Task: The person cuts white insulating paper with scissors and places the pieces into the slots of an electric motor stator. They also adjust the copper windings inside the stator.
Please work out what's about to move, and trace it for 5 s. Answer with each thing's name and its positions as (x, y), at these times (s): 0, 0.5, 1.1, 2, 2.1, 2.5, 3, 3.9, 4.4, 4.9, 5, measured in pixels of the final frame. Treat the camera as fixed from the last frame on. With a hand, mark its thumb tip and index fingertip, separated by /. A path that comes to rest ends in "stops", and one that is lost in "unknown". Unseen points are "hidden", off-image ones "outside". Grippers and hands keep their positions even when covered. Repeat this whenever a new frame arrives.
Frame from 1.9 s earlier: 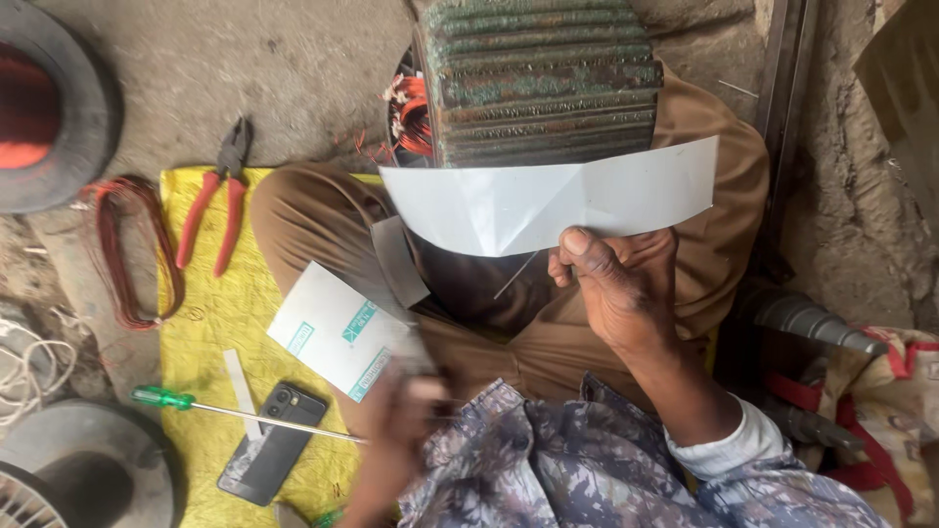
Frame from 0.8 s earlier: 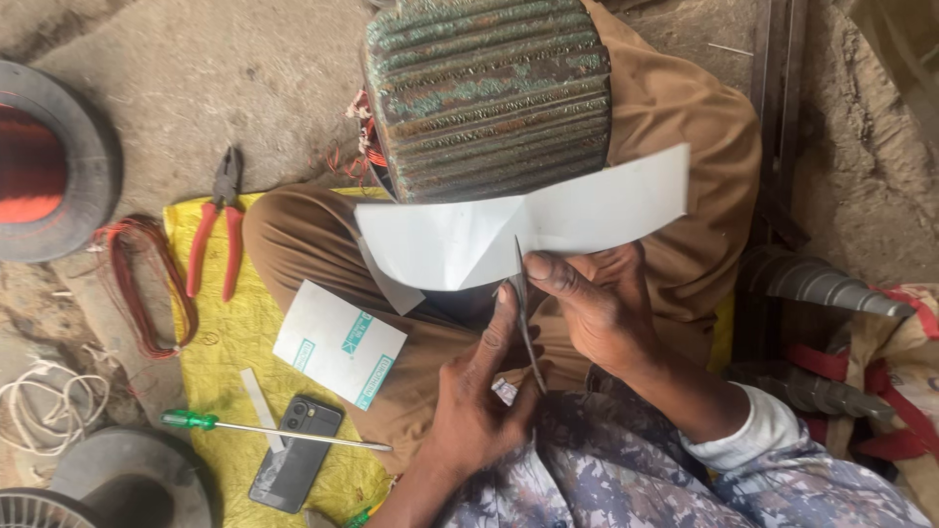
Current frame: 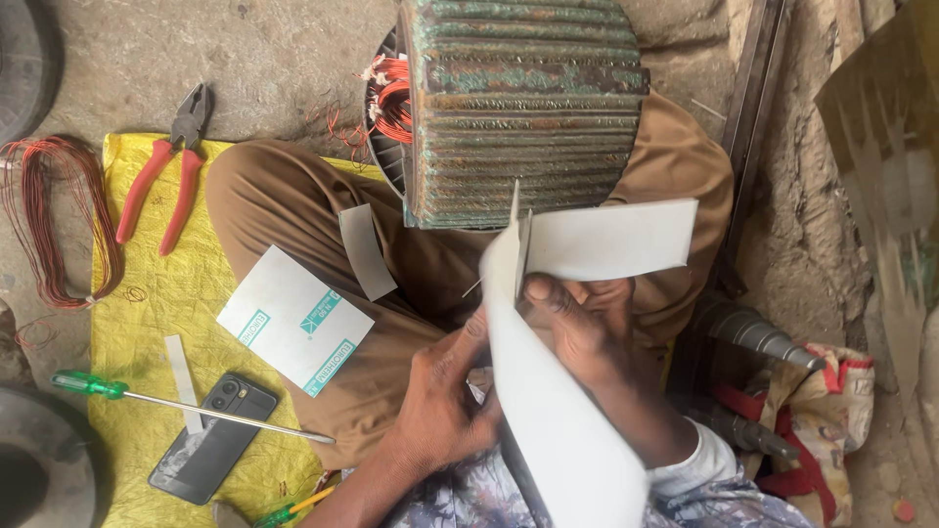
metal scissors: (518, 271) (522, 299) (517, 290) (398, 321) (441, 317) (467, 315) (525, 353) (440, 350) (425, 289) (518, 363) (520, 354)
white insulating paper sheet: (605, 242) (636, 255) (615, 262) (550, 289) (540, 295) (558, 259) (567, 232) (573, 288) (528, 268) (566, 239) (564, 239)
long creased white paper piece: (555, 411) (425, 310) (398, 306) (196, 468) stops
left hand: (500, 380)/(494, 325) (510, 385)/(509, 310) (514, 369)/(499, 275) (465, 360)/(441, 288) (470, 353)/(462, 313) (496, 374)/(484, 324) (512, 424)/(509, 332) (500, 408)/(462, 312) (492, 345)/(459, 285) (505, 438)/(501, 341) (505, 426)/(506, 335)
right hand: (538, 283)/(541, 277) (544, 282)/(542, 262) (538, 297)/(534, 273) (525, 357)/(502, 330) (529, 364)/(505, 344) (561, 286)/(543, 274) (572, 266)/(557, 265) (562, 341)/(552, 285) (554, 302)/(544, 275) (587, 261)/(573, 266) (581, 259)/(570, 268)

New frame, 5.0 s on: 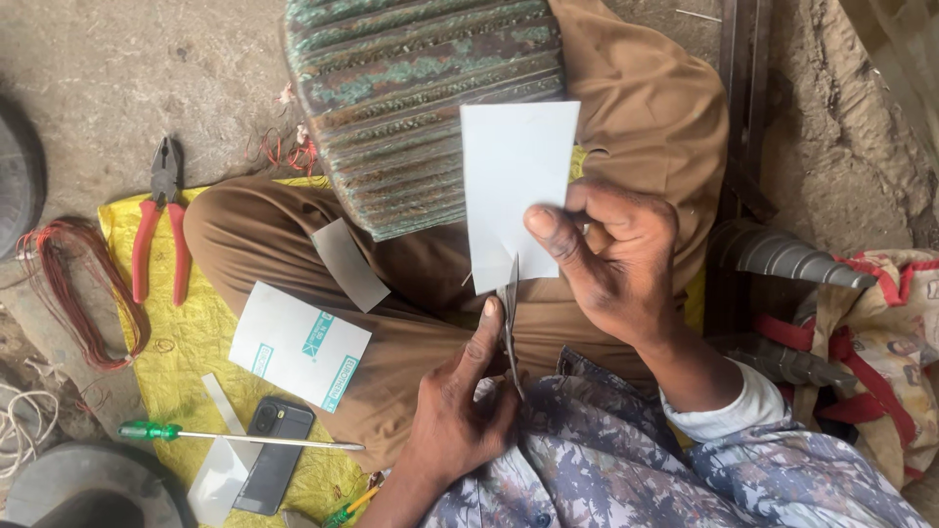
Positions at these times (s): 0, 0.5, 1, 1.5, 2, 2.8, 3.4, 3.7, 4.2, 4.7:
metal scissors: (509, 315) (506, 307) (505, 300) (513, 295) (527, 304) (537, 305) (547, 284) (543, 266) (524, 264) (508, 265)
white insulating paper sheet: (516, 191) (525, 173) (526, 177) (556, 198) (587, 173) (564, 222) (576, 234) (571, 245) (569, 244) (555, 261)
narrow white paper strip: hidden hidden hidden hidden hidden (523, 262) (532, 269) (515, 302) (530, 294) (498, 327)
left hand: (505, 388)/(487, 299) (498, 380)/(484, 290) (496, 376)/(484, 289) (494, 376)/(491, 292) (506, 388)/(506, 288) (521, 368)/(521, 291) (521, 363)/(519, 284) (516, 369)/(515, 275) (508, 364)/(499, 274) (485, 354)/(472, 275)
right hand: (535, 213)/(533, 220) (538, 204)/(534, 212) (534, 210)/(526, 204) (546, 232)/(540, 222) (576, 217)/(576, 200) (587, 207)/(577, 203) (584, 229)/(578, 228) (571, 250)/(563, 214) (560, 255)/(552, 228) (561, 253)/(561, 246)

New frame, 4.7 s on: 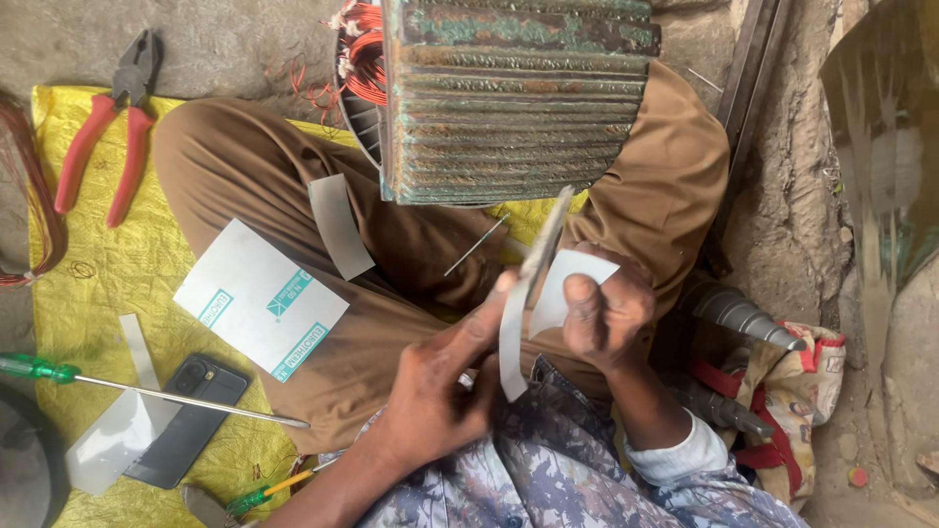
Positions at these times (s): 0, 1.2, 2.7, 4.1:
metal scissors: (531, 279) (429, 330) stops
white insulating paper sheet: (566, 286) (474, 309) (411, 349) (436, 325)
long creased white paper piece: (116, 439) (28, 466) (368, 338) (407, 324)
narrow white paper strip: (512, 337) (485, 362) stops
left hand: (484, 366)/(498, 280) (62, 422)/(37, 402) (370, 365)/(374, 347) (346, 372)/(355, 353)
right hand: (578, 278)/(569, 274) (482, 292)/(498, 266) (459, 348)/(443, 329) (469, 333)/(466, 327)

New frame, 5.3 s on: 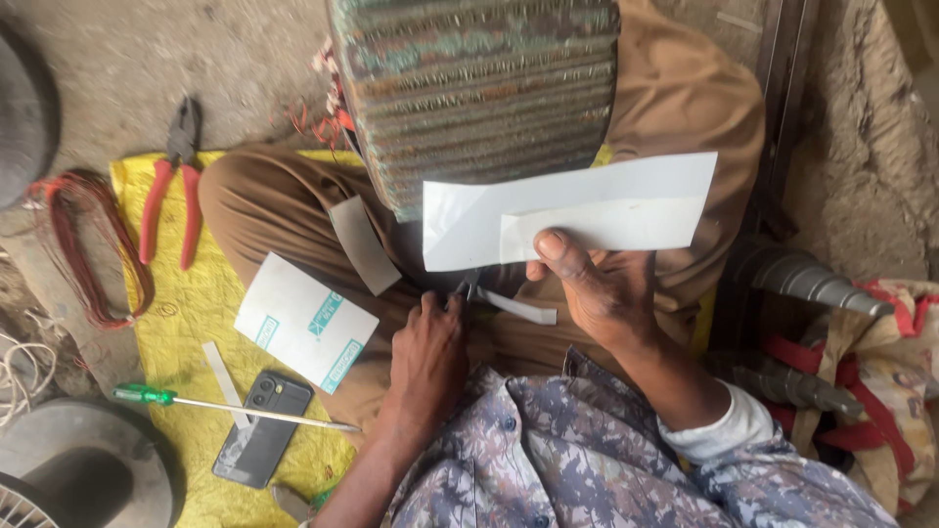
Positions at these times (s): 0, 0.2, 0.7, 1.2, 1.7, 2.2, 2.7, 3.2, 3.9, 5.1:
metal scissors: (465, 289) (471, 286) (487, 327) (514, 306) (478, 290) (459, 287) (457, 296) (303, 375) (394, 301) (364, 349)
white insulating paper sheet: (599, 227) (603, 226) (642, 215) (622, 235) (626, 238) (617, 259) (613, 266) (595, 240) (567, 163) (530, 175)
long creased white paper piece: (566, 205) (571, 204) (615, 188) (587, 211) (589, 218) (608, 235) (615, 243) (591, 217) (544, 145) (499, 168)
small white paper offcut: hidden hidden hidden hidden hidden (467, 252) (475, 321) (433, 254) stops
left hand: (455, 336)/(452, 303) (464, 323)/(459, 323) (465, 410)/(456, 369) (499, 386)/(489, 289) (489, 366)/(484, 283) (486, 368)/(483, 290) (484, 378)/(482, 309) (458, 343)/(429, 288) (473, 279)/(455, 235) (480, 327)/(425, 281)
right hand: (547, 241)/(547, 227) (551, 241)/(549, 226) (589, 225)/(582, 206) (570, 246)/(566, 225) (563, 251)/(579, 213) (556, 269)/(566, 228) (548, 281)/(555, 242) (560, 284)/(559, 237) (556, 201)/(552, 151) (532, 209)/(530, 202)

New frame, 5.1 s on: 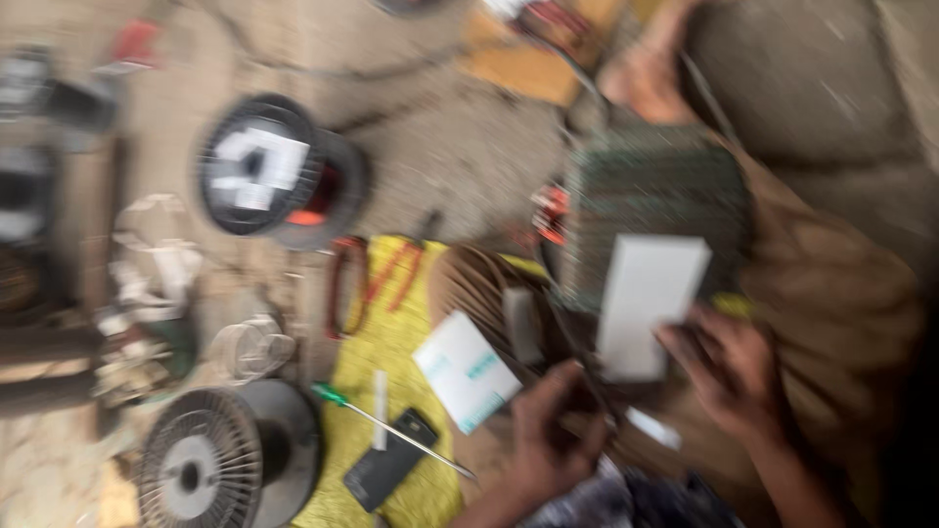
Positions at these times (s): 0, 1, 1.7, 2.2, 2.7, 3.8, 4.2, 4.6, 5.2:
metal scissors: (580, 359) (603, 404) (611, 397) (613, 389) (612, 384) (626, 382) (633, 370) (601, 372) (367, 293)
white insulating paper sheet: (668, 311) (664, 294) (674, 296) (659, 305) (656, 321) (658, 355) (656, 358) (637, 365) (634, 348)
long creased white paper piece: (644, 301) (638, 288) (648, 289) (636, 300) (633, 314) (657, 341) (657, 348) (638, 357) (631, 340)
narrow white paper strip: hidden hidden hidden hidden (605, 338) (614, 370) (612, 380) (591, 371) (560, 324)
left hand: (609, 412)/(579, 360) (595, 462)/(595, 382) (592, 455)/(601, 375) (586, 454)/(597, 375) (588, 446)/(594, 373) (597, 448)/(607, 371) (590, 446)/(606, 365) (585, 443)/(587, 356) (395, 341)/(369, 316)
right hand: (666, 336)/(663, 331) (670, 323)/(659, 325) (673, 326)/(662, 322) (660, 337)/(652, 332) (649, 347)/(642, 337) (644, 357)/(637, 340) (641, 364)/(631, 348) (627, 369)/(617, 357) (631, 345)/(621, 333)

